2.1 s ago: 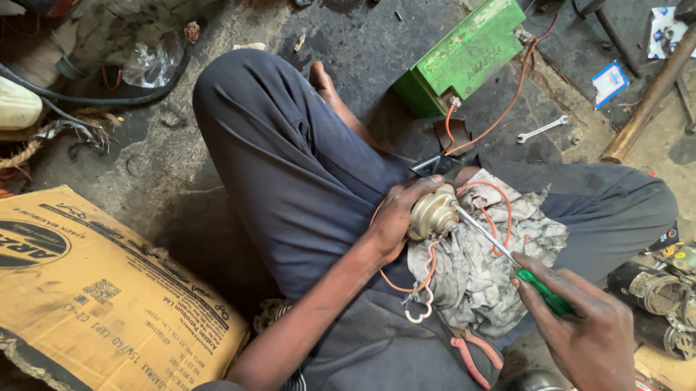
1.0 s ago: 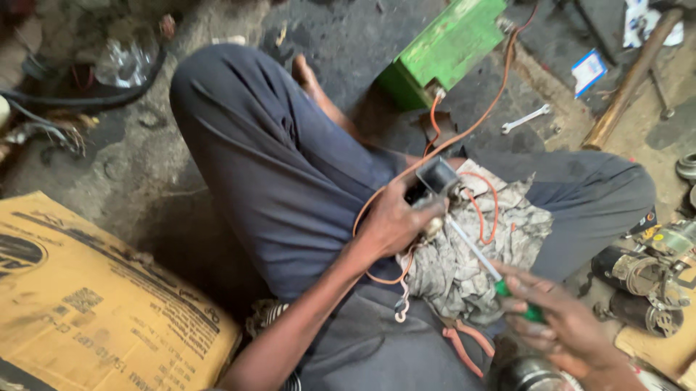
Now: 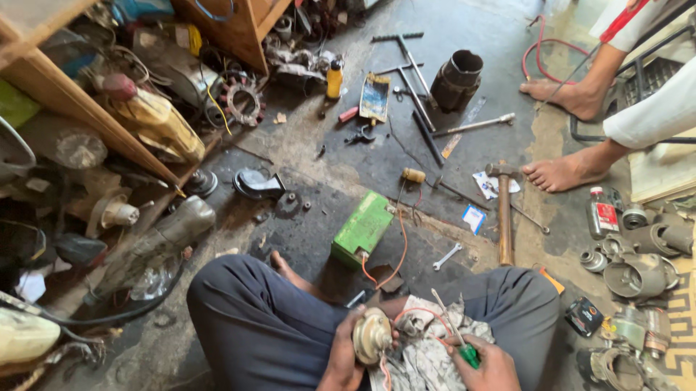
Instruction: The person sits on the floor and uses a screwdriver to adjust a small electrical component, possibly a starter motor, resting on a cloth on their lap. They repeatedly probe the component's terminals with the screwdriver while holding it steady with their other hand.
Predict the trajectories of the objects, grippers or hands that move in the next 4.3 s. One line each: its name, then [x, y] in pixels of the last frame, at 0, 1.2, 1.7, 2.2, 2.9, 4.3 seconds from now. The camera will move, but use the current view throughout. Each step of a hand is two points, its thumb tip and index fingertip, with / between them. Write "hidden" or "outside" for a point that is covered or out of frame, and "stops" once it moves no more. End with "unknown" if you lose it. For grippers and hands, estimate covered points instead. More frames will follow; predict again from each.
brass and black electric horn: [372, 333] [376, 336] [377, 336] [376, 336] [382, 336] [391, 341]
green-handled screwdriver: [458, 335] [422, 354] [421, 354] [419, 355] [502, 376] [462, 354]
left hand: [359, 309]/[384, 317] [362, 310]/[386, 312] [363, 310]/[387, 314] [364, 311]/[388, 317] [373, 312]/[394, 319] [387, 320]/[395, 321]
right hand: [448, 347]/[453, 338] [417, 360]/[418, 345] [416, 362]/[417, 350] [416, 363]/[417, 352] outside/[518, 381] outside/[455, 354]

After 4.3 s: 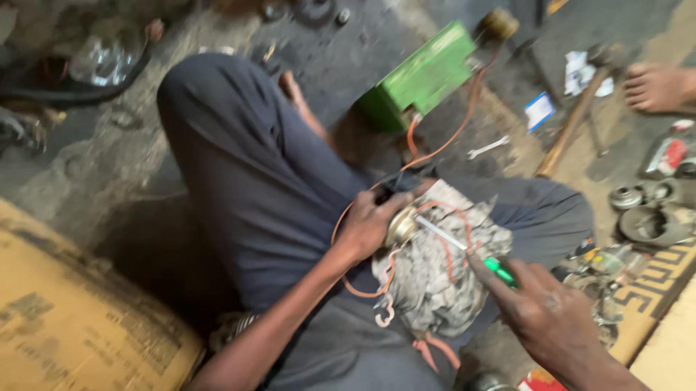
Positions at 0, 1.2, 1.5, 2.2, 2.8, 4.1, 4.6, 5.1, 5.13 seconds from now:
brass and black electric horn: [400, 218] [384, 208] [385, 209] [386, 211] [387, 211] [400, 210] [402, 218] stops
green-handled screwdriver: [474, 253] [463, 236] [443, 246] [431, 239] [430, 238] [472, 257] [478, 260] [458, 289] [455, 288]
orange test wire: [461, 217] [446, 207] [459, 203] [452, 200] [451, 199] [460, 216] stops
left hand: [406, 197]/[410, 199] [376, 183]/[403, 199] [376, 181]/[406, 198] [381, 185]/[407, 198] [384, 186]/[407, 198] [402, 187]/[415, 202] [410, 202]/[415, 202] [416, 226]/[417, 193] [416, 224]/[415, 196]
right hand: [506, 303]/[469, 252] [453, 250]/[455, 238] [432, 255]/[439, 247] [420, 249]/[430, 244] [419, 250]/[427, 245] [481, 282]/[479, 254] [490, 294]/[478, 263] [471, 297]/[450, 279] [470, 299]/[450, 280]

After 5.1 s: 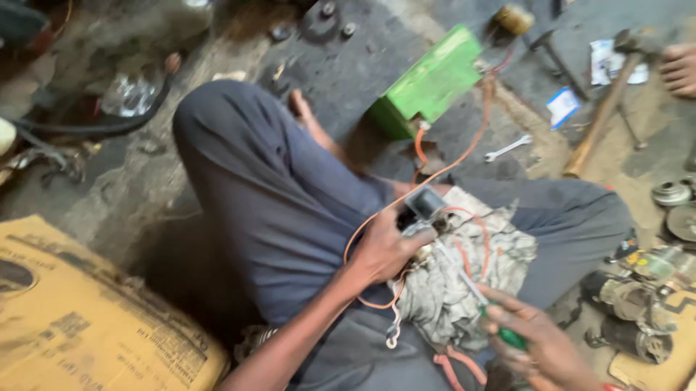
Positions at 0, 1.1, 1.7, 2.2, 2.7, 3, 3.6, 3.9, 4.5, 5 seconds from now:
brass and black electric horn: [420, 224] [400, 217] [401, 216] [401, 217] [402, 218] [403, 219] [411, 221] [412, 226] [413, 227] [418, 228]
green-handled screwdriver: [480, 298] [529, 257] [458, 247] [445, 247] [445, 243] [462, 250] [515, 285] [491, 274] [493, 271] [490, 279]
orange test wire: [481, 223] [481, 220] [483, 197] [475, 193] [475, 196] [479, 201] [487, 204] stops
left hand: [431, 233]/[431, 203] [388, 192]/[420, 199] [391, 192]/[419, 198] [394, 194]/[422, 200] [396, 196]/[419, 200] [396, 197]/[419, 203] [408, 200]/[430, 210] [413, 203]/[432, 215] [416, 205]/[431, 217] [426, 225]/[428, 209]
right hand: [496, 309]/[475, 289] [513, 275]/[518, 260] [453, 256]/[462, 246] [443, 257]/[449, 246] [442, 254]/[448, 245] [456, 267]/[466, 256] [523, 312]/[522, 275] [505, 299]/[497, 264] [508, 300]/[498, 266] [503, 316]/[491, 281]

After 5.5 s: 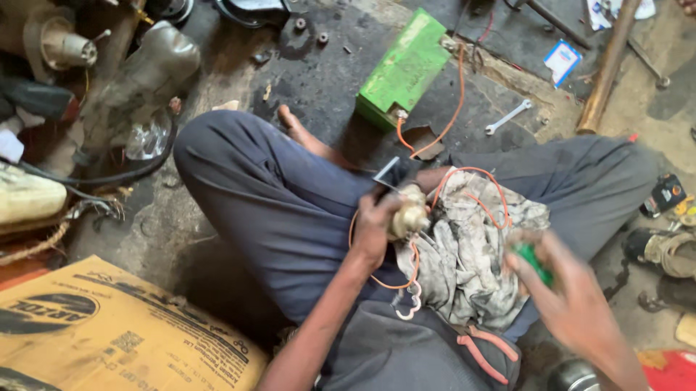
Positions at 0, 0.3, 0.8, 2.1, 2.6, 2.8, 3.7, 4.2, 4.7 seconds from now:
brass and black electric horn: [406, 207] [397, 205] [396, 202] [402, 204] [408, 205] [409, 206] [416, 207] [424, 206] [421, 202]
green-handled screwdriver: [525, 252] [495, 200] [463, 227] [515, 285] [493, 257] [490, 257] [489, 264] [507, 285] [538, 263]
orange test wire: [496, 184] [486, 173] [467, 179] [465, 199] stops
left hand: [400, 197]/[406, 184] [385, 193]/[415, 193] [379, 187]/[416, 185] [387, 191]/[420, 189] [399, 199]/[419, 181] [401, 201]/[417, 182] [418, 214]/[424, 192] [429, 221]/[433, 187] [430, 215]/[434, 190]
right hand: [510, 262]/[514, 243] [488, 207]/[503, 197] [455, 238]/[459, 228] [520, 307]/[517, 282] [502, 285]/[493, 251] [499, 282]/[488, 250] [507, 304]/[489, 259] [527, 287]/[503, 265] [537, 280]/[538, 251]

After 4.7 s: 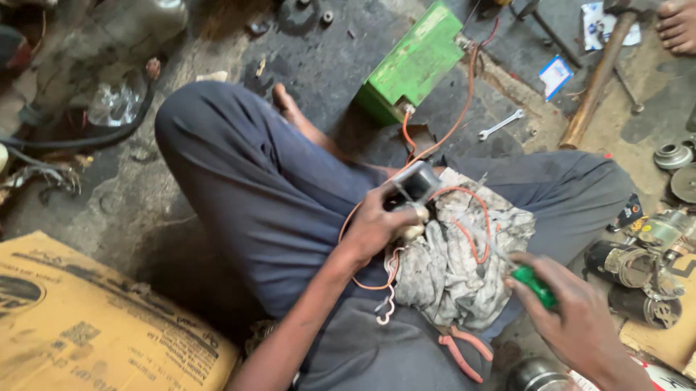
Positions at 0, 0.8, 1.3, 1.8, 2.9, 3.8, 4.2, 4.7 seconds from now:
brass and black electric horn: [411, 201] [397, 203] [397, 203] [398, 202] [398, 204] [404, 200] [399, 203] [389, 200]
green-handled screwdriver: [518, 268] [445, 226] [443, 228] [447, 223] [480, 260] [481, 266] [493, 246] [476, 220]
orange test wire: [481, 202] [462, 197] [462, 198] [464, 193] [475, 197] stops
left hand: [420, 215]/[424, 189] [393, 188]/[414, 185] [395, 186]/[416, 186] [392, 188]/[416, 191] [395, 195]/[413, 182] [406, 211]/[411, 188] [402, 204]/[407, 183] [384, 189]/[408, 181]
right hand: [515, 285]/[518, 257] [441, 239]/[446, 230] [434, 239]/[443, 232] [441, 238]/[445, 226] [492, 288]/[486, 256] [497, 283]/[480, 263] [502, 274]/[506, 238] [469, 240]/[477, 225]

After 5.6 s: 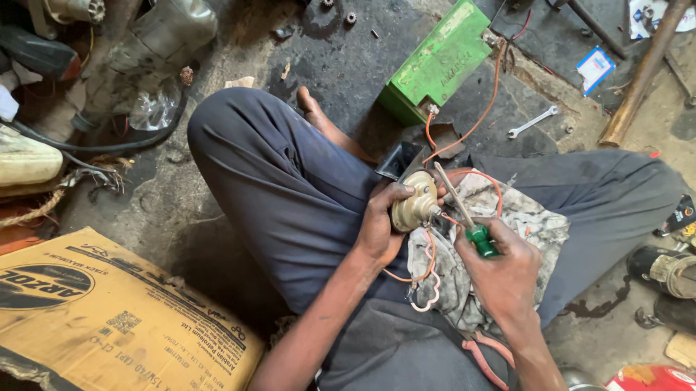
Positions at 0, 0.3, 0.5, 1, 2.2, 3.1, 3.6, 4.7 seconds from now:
brass and black electric horn: [413, 199] [413, 199] [413, 199] [412, 198] [412, 199] [423, 203] [421, 201] [399, 178]
green-handled screwdriver: [468, 217] [465, 215] [485, 217] [475, 216] [552, 278] [502, 278] [509, 256] [641, 264]
orange test wire: [493, 182] [492, 182] [497, 183] [491, 183] [519, 205] [519, 205] [519, 205] [557, 244]
left hand: [406, 191]/[433, 181] [408, 190]/[433, 181] [405, 188]/[433, 179] [402, 189]/[435, 178] [402, 190]/[434, 179] [421, 221]/[431, 198] [431, 211]/[430, 188] [393, 167]/[426, 162]
right hand: [462, 233]/[472, 224] [461, 231]/[468, 224] [477, 236]/[478, 220] [467, 234]/[473, 228] [549, 291]/[547, 254] [518, 283]/[495, 271] [521, 281]/[515, 250] [600, 272]/[597, 261]

